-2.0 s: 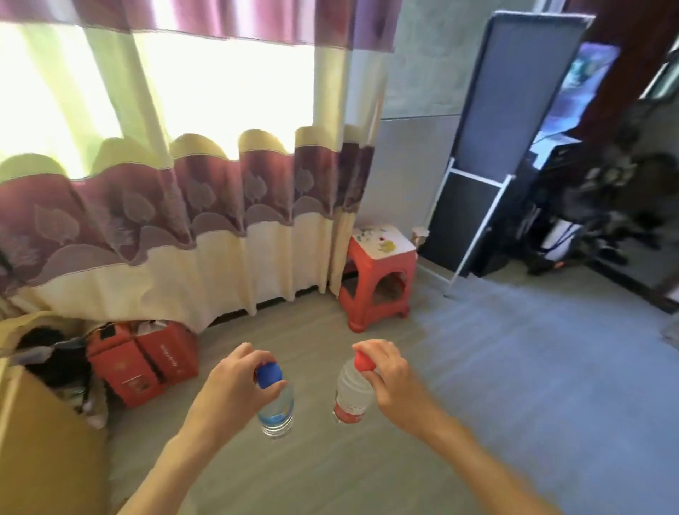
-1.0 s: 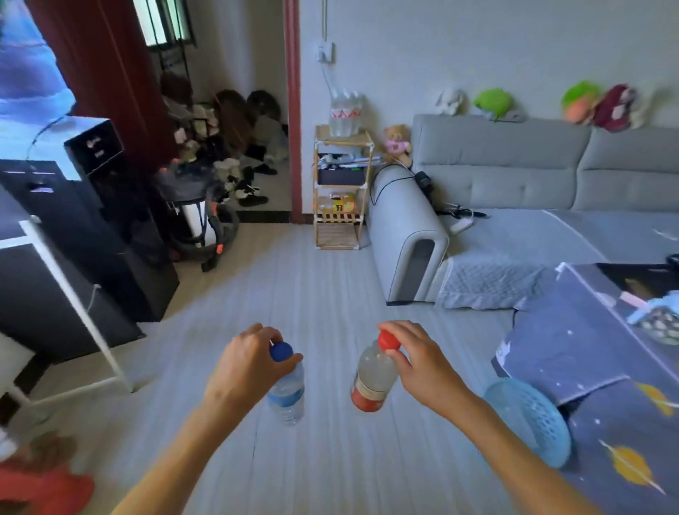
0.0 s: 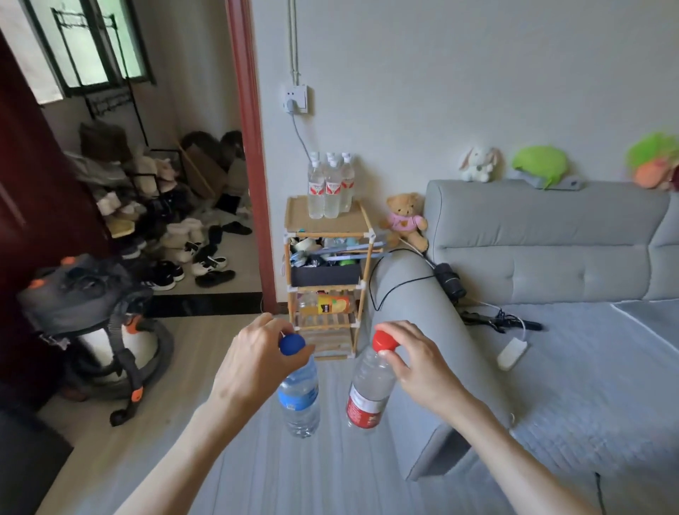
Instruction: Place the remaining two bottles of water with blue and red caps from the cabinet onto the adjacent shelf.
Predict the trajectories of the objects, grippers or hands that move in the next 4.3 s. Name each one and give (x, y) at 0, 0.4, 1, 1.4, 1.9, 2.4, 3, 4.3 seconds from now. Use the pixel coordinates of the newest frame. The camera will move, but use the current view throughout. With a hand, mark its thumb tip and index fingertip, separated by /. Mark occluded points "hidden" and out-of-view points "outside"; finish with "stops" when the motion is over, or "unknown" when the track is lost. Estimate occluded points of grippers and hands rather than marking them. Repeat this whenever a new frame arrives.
water bottle with blue cap: (298, 389) (317, 230) (332, 167) (325, 160) (329, 162) (323, 165) stops
water bottle with red cap: (371, 383) (366, 276) (364, 217) (355, 203) (351, 206) stops
left hand: (309, 345)/(293, 341) (324, 223)/(314, 220) (332, 166)/(324, 166) (327, 164)/(320, 164) (327, 169)/(330, 162) (322, 169)/(323, 161) stops
right hand: (380, 347)/(373, 323) (372, 228)/(367, 212) (368, 177)/(363, 168) (357, 166)/(354, 159) (353, 169)/(348, 161) (350, 169)/(346, 162) (350, 169)/(347, 161) (349, 173)/(351, 165)

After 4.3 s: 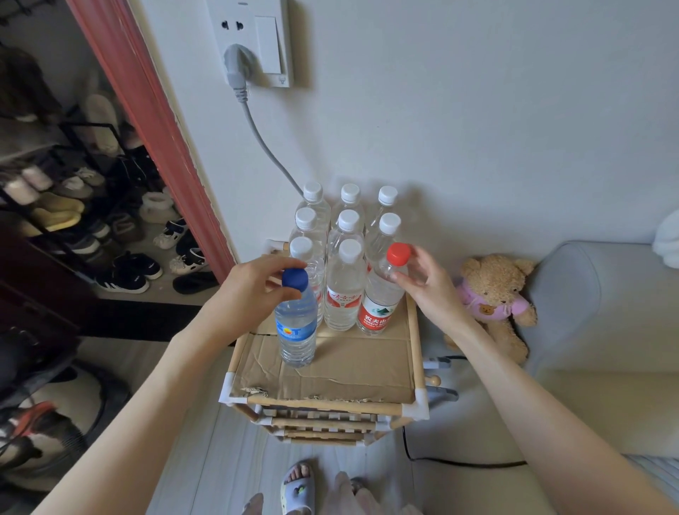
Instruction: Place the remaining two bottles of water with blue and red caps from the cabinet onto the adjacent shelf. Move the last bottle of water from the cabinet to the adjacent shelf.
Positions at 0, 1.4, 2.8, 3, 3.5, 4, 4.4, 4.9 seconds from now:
left hand: (295, 291)/(307, 262) (308, 350)/(289, 322) outside/(164, 499) outside unknown
right hand: (387, 274)/(396, 243) (374, 314)/(387, 283) (264, 482)/(253, 412) outside unknown

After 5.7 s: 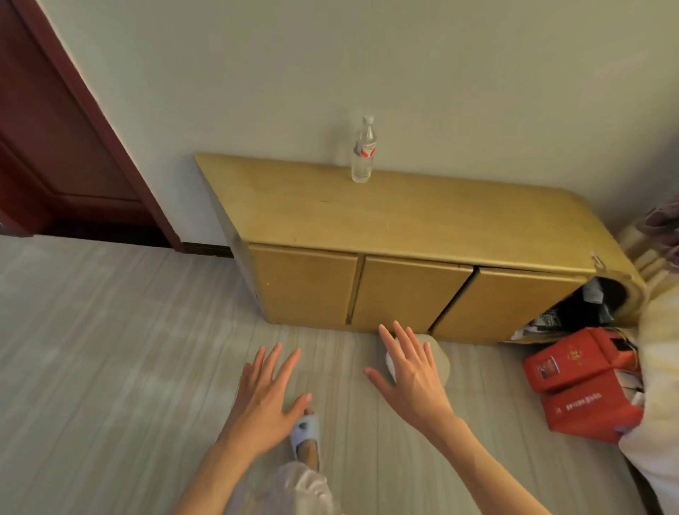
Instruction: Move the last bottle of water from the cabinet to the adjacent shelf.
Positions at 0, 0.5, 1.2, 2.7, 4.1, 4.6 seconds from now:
water bottle with white cap: (363, 152) (363, 152) (365, 151) (449, 457) hidden hidden
left hand: (309, 393)/(295, 341) (336, 231)/(328, 216) (335, 215)/(327, 195) (417, 363)/(461, 368) unknown
right hand: (365, 365)/(382, 320) (363, 205)/(377, 187) (357, 153)/(373, 148) (425, 430)/(468, 475) unknown

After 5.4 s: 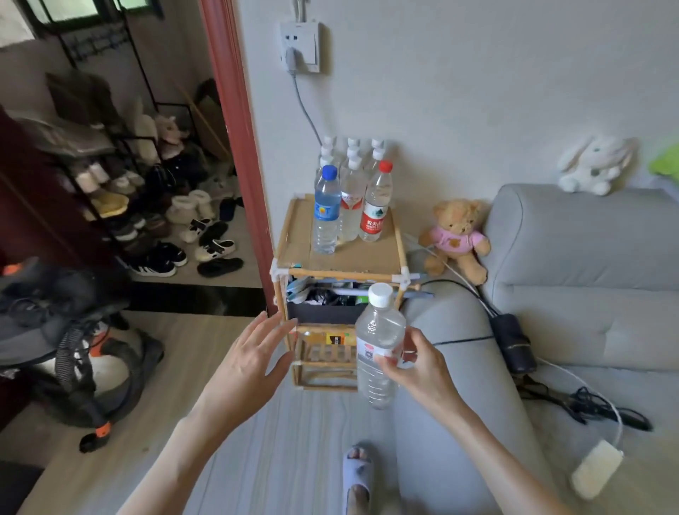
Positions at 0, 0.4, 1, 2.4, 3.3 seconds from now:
water bottle with white cap: (379, 346) (372, 239) (354, 216) stops
left hand: (290, 355)/(294, 319) (337, 219)/(346, 186) (349, 183)/(360, 174) (358, 181)/(359, 168) (362, 179)/(362, 167)
right hand: (375, 359)/(388, 335) (372, 241)/(377, 223) (360, 226)/(357, 207) (353, 229)/(359, 224) (354, 227)/(359, 218)

